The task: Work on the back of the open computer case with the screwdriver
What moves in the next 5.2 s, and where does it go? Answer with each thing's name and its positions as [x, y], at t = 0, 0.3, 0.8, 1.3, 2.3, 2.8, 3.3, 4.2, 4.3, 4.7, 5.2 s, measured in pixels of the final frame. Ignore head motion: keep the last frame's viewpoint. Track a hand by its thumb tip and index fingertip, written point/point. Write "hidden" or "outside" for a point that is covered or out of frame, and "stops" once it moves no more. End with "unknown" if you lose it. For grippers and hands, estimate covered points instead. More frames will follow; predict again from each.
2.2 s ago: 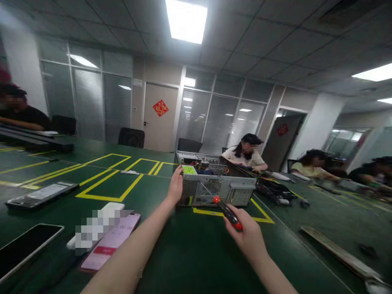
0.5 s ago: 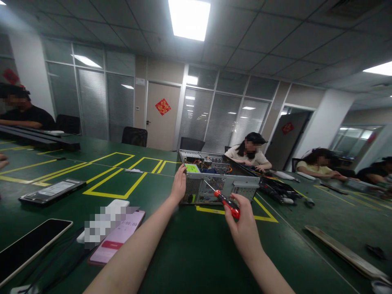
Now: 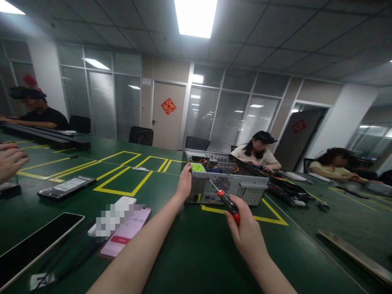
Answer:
red and black screwdriver: [225, 199] [224, 201] [225, 200] [224, 202] [224, 202] [225, 201] [225, 199] [221, 207] [210, 215] [204, 217] [203, 217]
right hand: [228, 211]/[226, 199] [225, 213]/[226, 200] [228, 211]/[229, 197] [223, 212]/[225, 199] [225, 211]/[225, 200] [227, 211]/[227, 201] [227, 211]/[230, 198] [224, 218]/[219, 210] [217, 224]/[210, 217] [210, 229]/[203, 221] [210, 229]/[202, 220]

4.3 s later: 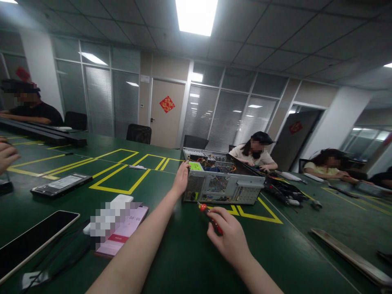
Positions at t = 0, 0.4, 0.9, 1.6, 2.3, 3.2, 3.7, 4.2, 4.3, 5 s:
red and black screwdriver: [206, 213] [201, 215] [200, 215] [194, 218] stops
right hand: [214, 222]/[207, 215] [206, 227]/[199, 219] [207, 226]/[198, 218] [198, 234]/[190, 220] [194, 234]/[191, 224] [198, 233]/[193, 218] [198, 231]/[195, 217] [198, 229]/[194, 214] [200, 228]/[194, 213] [200, 229]/[197, 212]

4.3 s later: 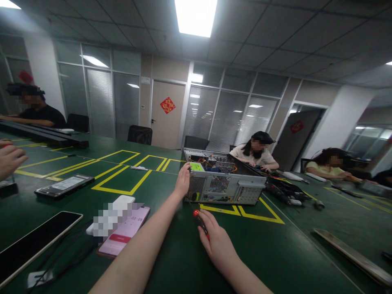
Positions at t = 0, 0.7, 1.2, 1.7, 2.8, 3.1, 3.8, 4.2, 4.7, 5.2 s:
red and black screwdriver: [198, 218] [198, 217] [199, 218] [199, 217] [199, 215] [199, 216] [225, 200] [225, 201] [225, 200] [227, 197]
right hand: [201, 228]/[196, 213] [202, 230]/[199, 213] [203, 232]/[197, 212] [201, 227]/[198, 211] [204, 229]/[197, 219] [205, 231]/[195, 221] [229, 215]/[224, 204] [228, 214]/[224, 203] [227, 214]/[224, 203] [231, 207]/[231, 198]

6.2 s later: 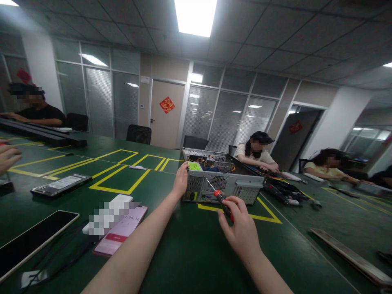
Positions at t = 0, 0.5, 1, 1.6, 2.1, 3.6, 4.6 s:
red and black screwdriver: [221, 199] [223, 197] [219, 203] [215, 207] [213, 208] [216, 206] [213, 209]
right hand: [222, 210]/[221, 204] [226, 204]/[226, 201] [218, 213]/[221, 207] [220, 206]/[211, 208] [214, 208]/[210, 213] [220, 206]/[214, 209] [217, 209]/[210, 212]

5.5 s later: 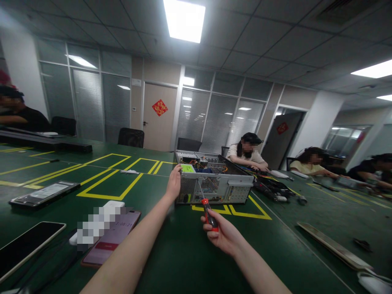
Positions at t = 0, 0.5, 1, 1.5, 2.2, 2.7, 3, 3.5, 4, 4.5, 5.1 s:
red and black screwdriver: [207, 208] [209, 208] [189, 228] stops
right hand: [207, 209]/[206, 214] [212, 206]/[208, 209] [187, 228]/[186, 231] [189, 226]/[187, 230] [190, 226]/[187, 229] [192, 225]/[186, 231] [191, 225]/[190, 230] [192, 224]/[186, 231] [192, 225]/[183, 229] stops

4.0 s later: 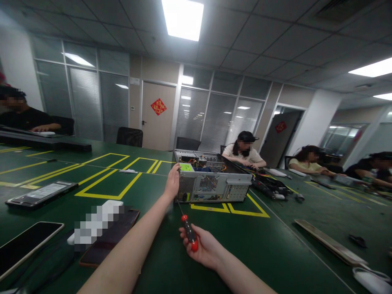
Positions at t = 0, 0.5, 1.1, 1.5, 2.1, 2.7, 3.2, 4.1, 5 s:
red and black screwdriver: [187, 225] [188, 225] [187, 225] [189, 224] [189, 224] [188, 224] [185, 225] [193, 224] [205, 224]
right hand: [191, 224]/[182, 228] [191, 223]/[184, 226] [190, 223]/[184, 226] [190, 224]/[188, 226] [192, 224]/[191, 226] [189, 223]/[186, 226] [190, 224]/[182, 230] [193, 225]/[191, 233] [205, 223]/[203, 242]

